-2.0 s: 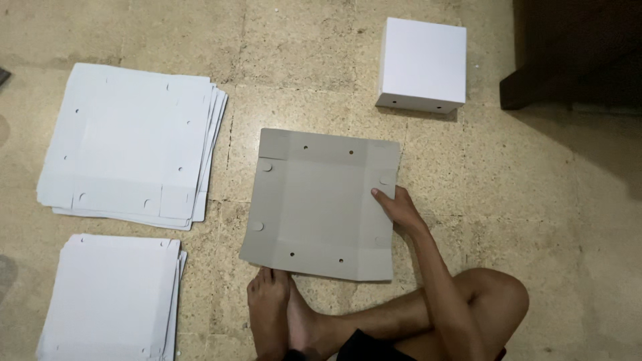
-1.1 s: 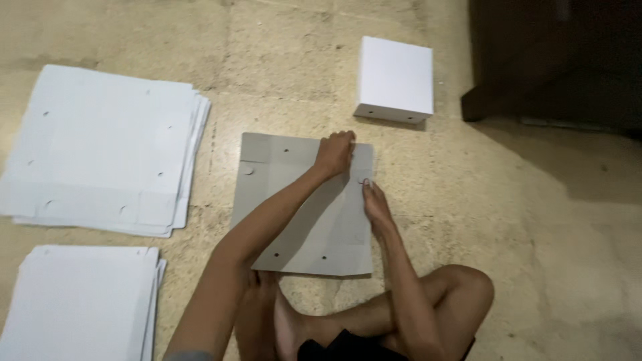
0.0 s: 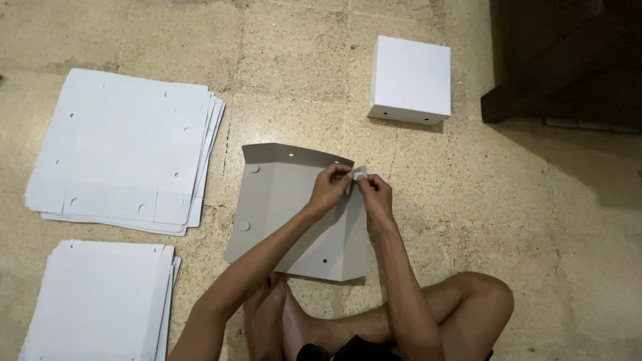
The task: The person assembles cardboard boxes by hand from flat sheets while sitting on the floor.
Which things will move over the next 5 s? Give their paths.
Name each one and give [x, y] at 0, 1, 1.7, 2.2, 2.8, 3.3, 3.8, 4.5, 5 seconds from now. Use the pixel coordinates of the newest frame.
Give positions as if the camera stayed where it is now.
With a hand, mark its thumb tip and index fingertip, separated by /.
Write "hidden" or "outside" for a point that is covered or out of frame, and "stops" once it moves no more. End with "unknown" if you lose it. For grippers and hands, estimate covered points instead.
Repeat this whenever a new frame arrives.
gray cardboard box blank: [299, 212] [289, 212] [290, 209] [290, 208] [283, 203] [284, 200] stops
left hand: [353, 173]/[352, 170] [345, 180]/[349, 175] [353, 264]/[331, 234] [340, 253]/[335, 257] [340, 231]/[331, 233] [337, 219]/[333, 222] [339, 217]/[334, 221] [338, 226]/[337, 227] [335, 231]/[335, 229]
right hand: [358, 178]/[356, 182] [351, 176]/[343, 185] [357, 216]/[356, 207] [352, 318]/[368, 289] [320, 313]/[325, 294] [351, 220]/[348, 219] [346, 226]/[342, 230] [342, 230]/[343, 234] [339, 233]/[339, 237]

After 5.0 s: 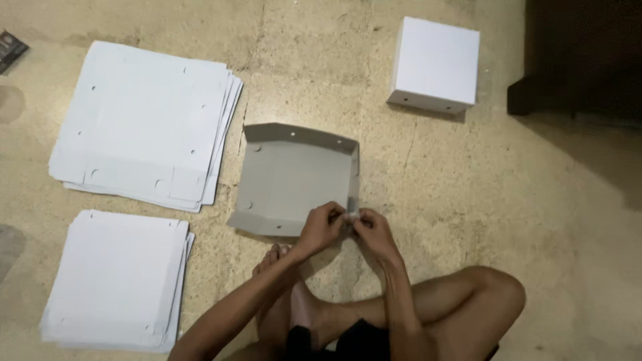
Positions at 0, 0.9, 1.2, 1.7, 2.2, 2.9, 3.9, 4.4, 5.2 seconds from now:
gray cardboard box blank: [298, 182] [290, 195] [292, 188] [294, 175] [330, 188] [315, 196] [318, 174] [316, 171] [304, 170]
left hand: [347, 219]/[347, 217] [346, 219]/[349, 212] [339, 216]/[343, 211] [347, 215]/[347, 198] [300, 247]/[313, 235] [305, 138]/[310, 141] [359, 163]/[369, 145] [349, 224]/[343, 208] [336, 208]/[339, 207]
right hand: [351, 221]/[351, 225] [351, 217]/[345, 219] [343, 216]/[341, 223] [332, 234]/[332, 239] [374, 181]/[394, 172] [349, 175]/[350, 183] [360, 191]/[360, 200] [371, 196]/[377, 191] [345, 207]/[342, 212]

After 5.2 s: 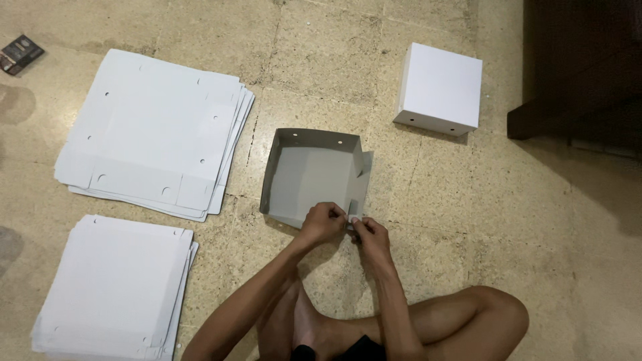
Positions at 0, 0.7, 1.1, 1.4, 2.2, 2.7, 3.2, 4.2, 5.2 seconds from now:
gray cardboard box blank: [313, 179] [309, 179] [306, 178] [306, 179] [303, 179] [303, 179] [301, 182] [299, 183] [305, 191]
left hand: [344, 218]/[346, 218] [342, 216]/[343, 215] [342, 215]/[347, 211] [337, 218]/[339, 213] [347, 153]/[346, 152] [345, 155]/[346, 156] [344, 157]/[344, 158] [344, 161]/[345, 160] [348, 180]/[351, 162]
right hand: [353, 218]/[350, 223] [345, 216]/[346, 221] [347, 214]/[342, 218] [343, 215]/[341, 219] [356, 161]/[349, 170] [355, 161]/[351, 168] [349, 163]/[349, 170] [348, 167]/[348, 174] [346, 160]/[348, 159]

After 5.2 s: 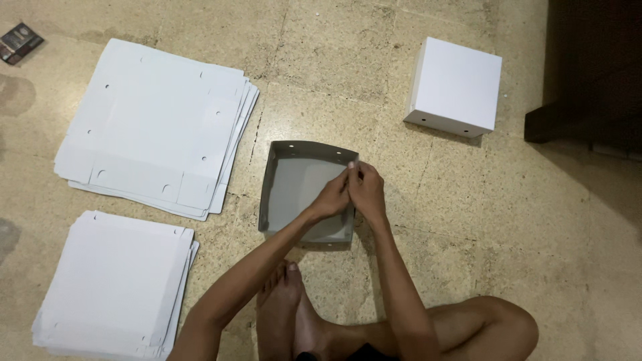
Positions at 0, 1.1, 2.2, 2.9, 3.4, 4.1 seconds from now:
gray cardboard box blank: [308, 194] [339, 169] [345, 147] [347, 147] [343, 145] [349, 170]
left hand: [354, 183]/[358, 165] [309, 129]/[311, 117] [304, 132]/[296, 108] [310, 182]/[300, 161] [293, 185]/[281, 162] [215, 246]/[198, 221]
right hand: [352, 163]/[354, 161] [376, 139]/[374, 124] [400, 139]/[402, 124] [367, 192]/[381, 174] [367, 194]/[388, 170] [265, 234]/[287, 205]

